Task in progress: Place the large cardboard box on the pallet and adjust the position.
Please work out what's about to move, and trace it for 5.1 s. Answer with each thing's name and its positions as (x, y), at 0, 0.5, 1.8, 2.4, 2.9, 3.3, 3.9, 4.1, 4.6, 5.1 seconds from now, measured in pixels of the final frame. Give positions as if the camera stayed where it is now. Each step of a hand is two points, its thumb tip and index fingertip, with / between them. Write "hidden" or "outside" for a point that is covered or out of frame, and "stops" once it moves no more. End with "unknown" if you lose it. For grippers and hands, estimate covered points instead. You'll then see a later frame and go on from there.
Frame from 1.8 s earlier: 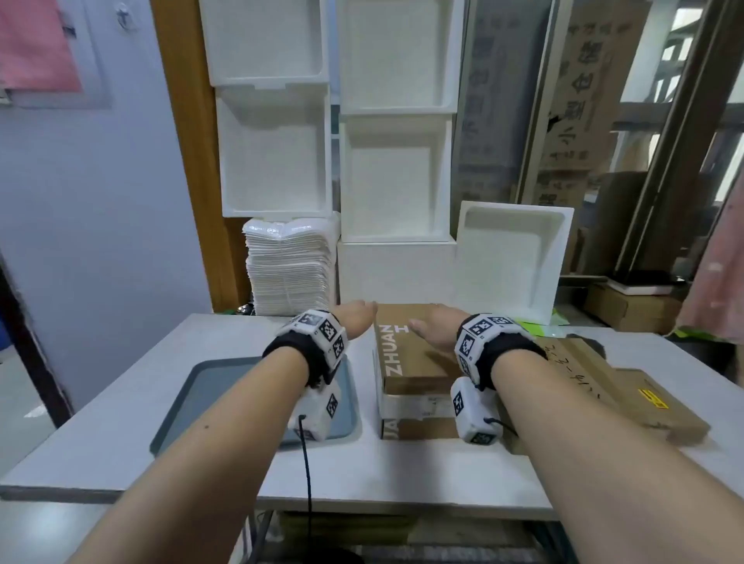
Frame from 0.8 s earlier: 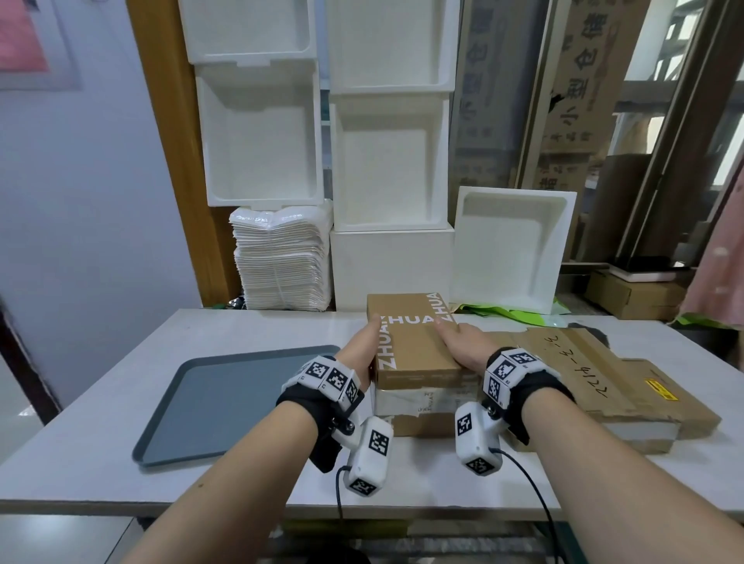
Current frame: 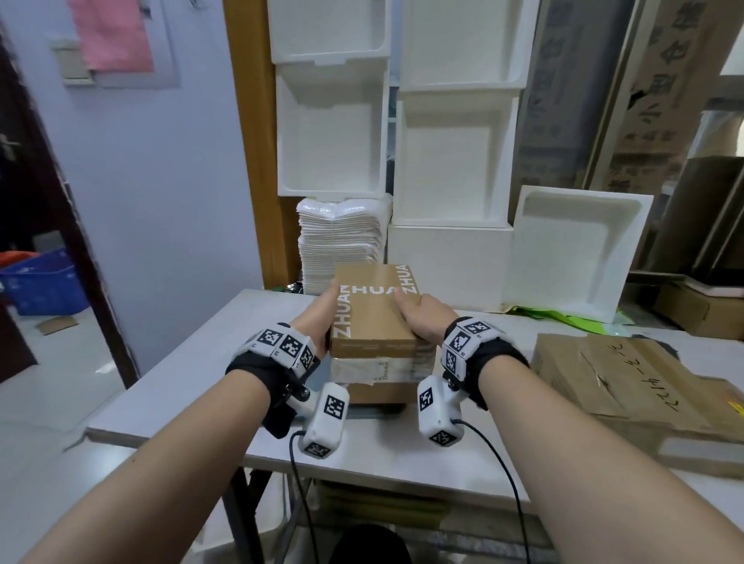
large ZHUAN cardboard box: (377, 333) (331, 342) (340, 341) (400, 345) (431, 352) (438, 354) (438, 348) (430, 345) (425, 349) (419, 350)
blue-gray plastic tray: (372, 408) (372, 408) (324, 377) (376, 380) (407, 386) (403, 392) stops
left hand: (348, 275)/(369, 299) (294, 289)/(321, 313) (238, 321)/(240, 345) (303, 322)/(303, 344) (334, 326)/(333, 346) (352, 306)/(345, 326) (397, 283)/(420, 309) (392, 289)/(412, 309) (370, 282)/(380, 303) (350, 262)/(357, 289)
right hand: (394, 288)/(417, 309) (348, 294)/(354, 330) (401, 326)/(404, 350) (456, 333)/(454, 360) (490, 338)/(486, 365) (494, 310)/(475, 350) (460, 283)/(453, 318) (448, 273)/(448, 312) (456, 286)/(450, 310) (479, 291)/(471, 303)

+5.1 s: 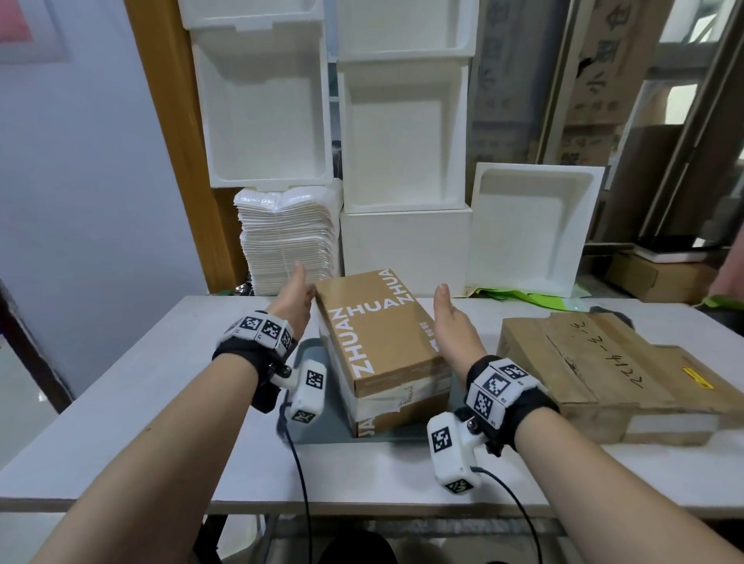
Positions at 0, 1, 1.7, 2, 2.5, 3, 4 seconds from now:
left hand: (298, 261)/(310, 289) (284, 273)/(299, 299) (284, 271)/(306, 298) (283, 277)/(306, 303) (277, 297)/(302, 319) (284, 289)/(324, 308) (292, 302)/(333, 319)
right hand: (441, 283)/(433, 295) (458, 256)/(444, 277) (465, 299)/(471, 303) (472, 288)/(482, 293) (468, 282)/(441, 308) (465, 293)/(448, 315) (459, 295)/(430, 324)

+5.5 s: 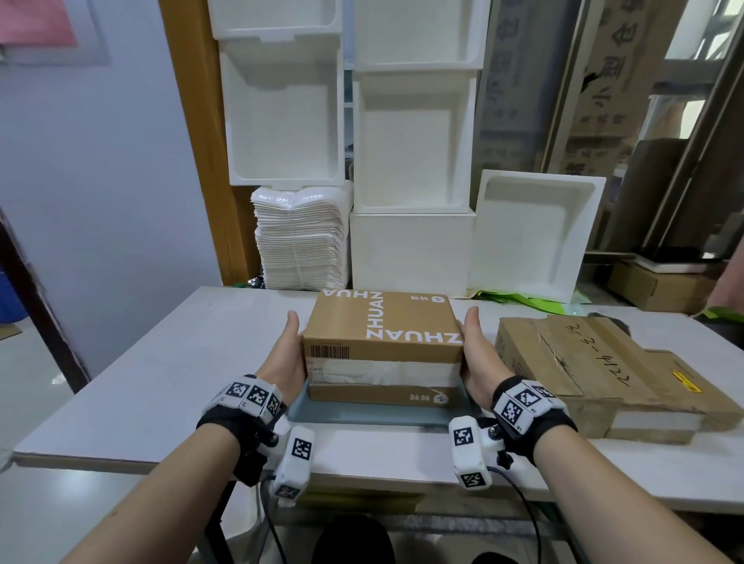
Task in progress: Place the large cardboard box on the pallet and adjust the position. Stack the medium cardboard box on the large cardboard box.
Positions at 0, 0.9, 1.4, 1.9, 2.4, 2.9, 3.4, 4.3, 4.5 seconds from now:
medium cardboard box marked 3-3-4122: (616, 374) (616, 374) (616, 374) (616, 374) (616, 374) (616, 374) (616, 374) (630, 380) (632, 381)
left hand: (294, 311)/(340, 326) (301, 324)/(343, 334) (297, 290)/(326, 311) (328, 218)/(350, 245) (486, 238)/(491, 268) (539, 312)/(539, 337) (534, 281)/(517, 311) (665, 315)/(623, 328) (665, 332)/(634, 340)
right hand: (471, 303)/(432, 321) (465, 334)/(435, 347) (487, 306)/(467, 325) (538, 270)/(509, 301) (644, 286)/(596, 322) (632, 321)/(605, 341) (668, 313)/(623, 340) (710, 352)/(682, 367) (705, 349)/(679, 371)

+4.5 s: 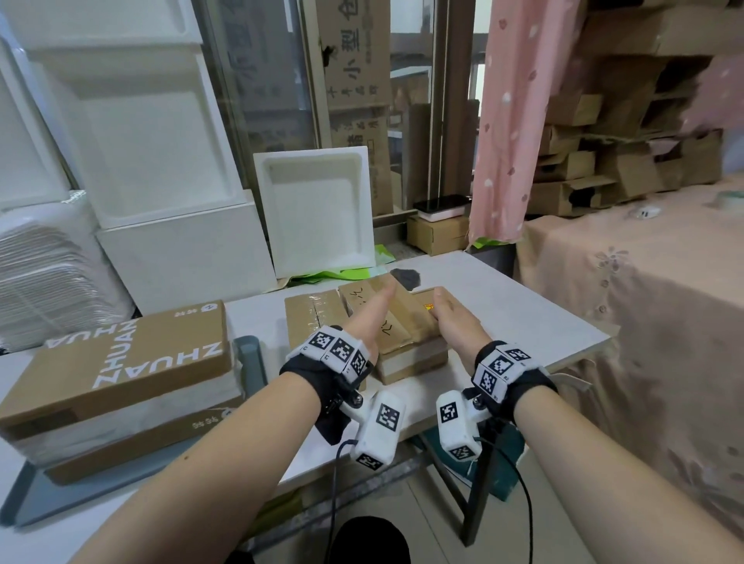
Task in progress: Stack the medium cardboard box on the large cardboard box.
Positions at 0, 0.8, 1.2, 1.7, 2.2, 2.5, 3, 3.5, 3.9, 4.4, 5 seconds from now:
medium cardboard box marked 3-3-4122: (399, 327) (374, 289) (297, 273) (162, 304) (148, 321) (149, 319) (162, 316) (152, 317) (136, 322) (135, 323) (111, 307)
left hand: (396, 281)/(390, 292) (338, 242)/(370, 267) (232, 215)/(286, 244) (44, 232)/(129, 269) (17, 260)/(80, 294) (2, 234)/(66, 279) (29, 225)/(73, 268) (16, 232)/(82, 275) outside/(39, 299) outside/(2, 287) outside/(12, 288)
right hand: (435, 284)/(435, 305) (409, 248)/(405, 270) (322, 223)/(323, 251) (187, 243)/(204, 276) (167, 266)/(183, 283) (195, 250)/(208, 265) (201, 250)/(210, 266) (206, 243)/(205, 258) (203, 227)/(204, 245) (203, 250)/(223, 260) (165, 229)/(215, 247)

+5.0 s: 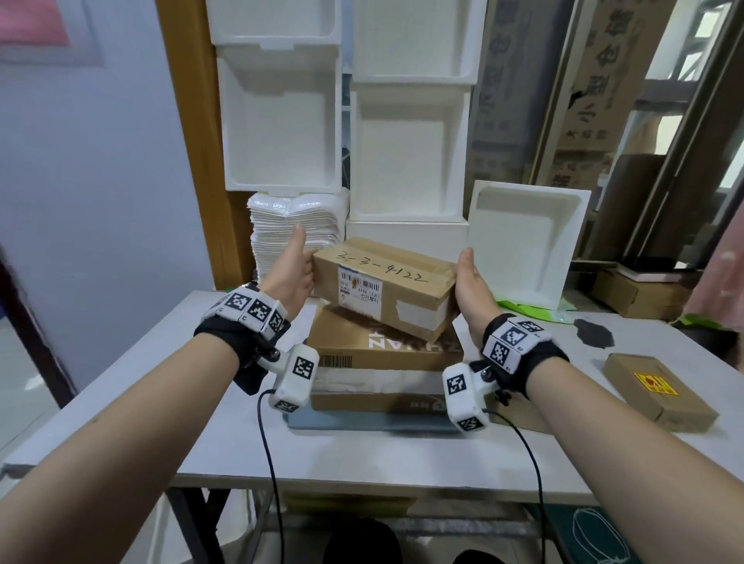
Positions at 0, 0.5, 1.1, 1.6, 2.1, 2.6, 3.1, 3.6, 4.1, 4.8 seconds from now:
medium cardboard box marked 3-3-4122: (385, 287) (380, 301) (382, 297) (379, 297) (382, 299) (382, 302) (384, 301) (393, 301) stops
left hand: (297, 226)/(322, 254) (298, 244)/(315, 269) (306, 238)/(332, 263) (299, 253)/(335, 273) (302, 257)/(339, 277) (290, 266)/(338, 285) (298, 270)/(336, 285) (289, 281)/(324, 297) (278, 321)/(293, 351) (302, 315)/(340, 338)
right hand: (469, 241)/(455, 258) (459, 260)/(455, 274) (458, 254)/(452, 271) (455, 250)/(430, 273) (449, 261)/(433, 273) (459, 262)/(429, 283) (472, 271)/(436, 293) (484, 268)/(443, 289) (474, 322)/(446, 350) (486, 327)/(448, 346)

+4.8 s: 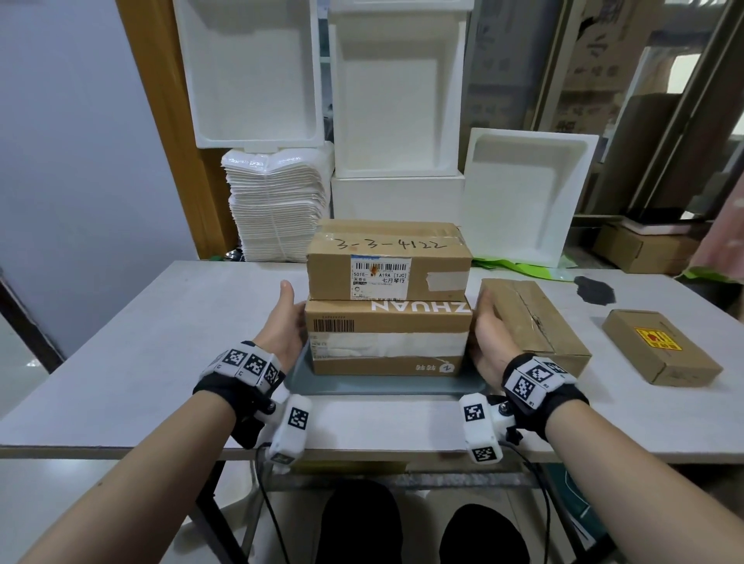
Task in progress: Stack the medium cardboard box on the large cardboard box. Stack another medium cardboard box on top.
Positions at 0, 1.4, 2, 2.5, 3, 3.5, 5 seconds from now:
plain taped medium cardboard box: (535, 324) (535, 324) (535, 324) (542, 335) (546, 315) (543, 195) (402, 208)
left hand: (285, 281)/(329, 304) (329, 97)/(350, 150) (543, 165)/(535, 206) (522, 254)/(505, 282) (529, 263)/(556, 294) (508, 127)/(557, 170) (344, 127)/(352, 178)
right hand: (482, 287)/(442, 308) (554, 170)/(517, 202) (651, 213)/(592, 247) (595, 286)/(561, 318) (583, 273)/(560, 304) (605, 116)/(543, 181) (453, 118)/(426, 166)

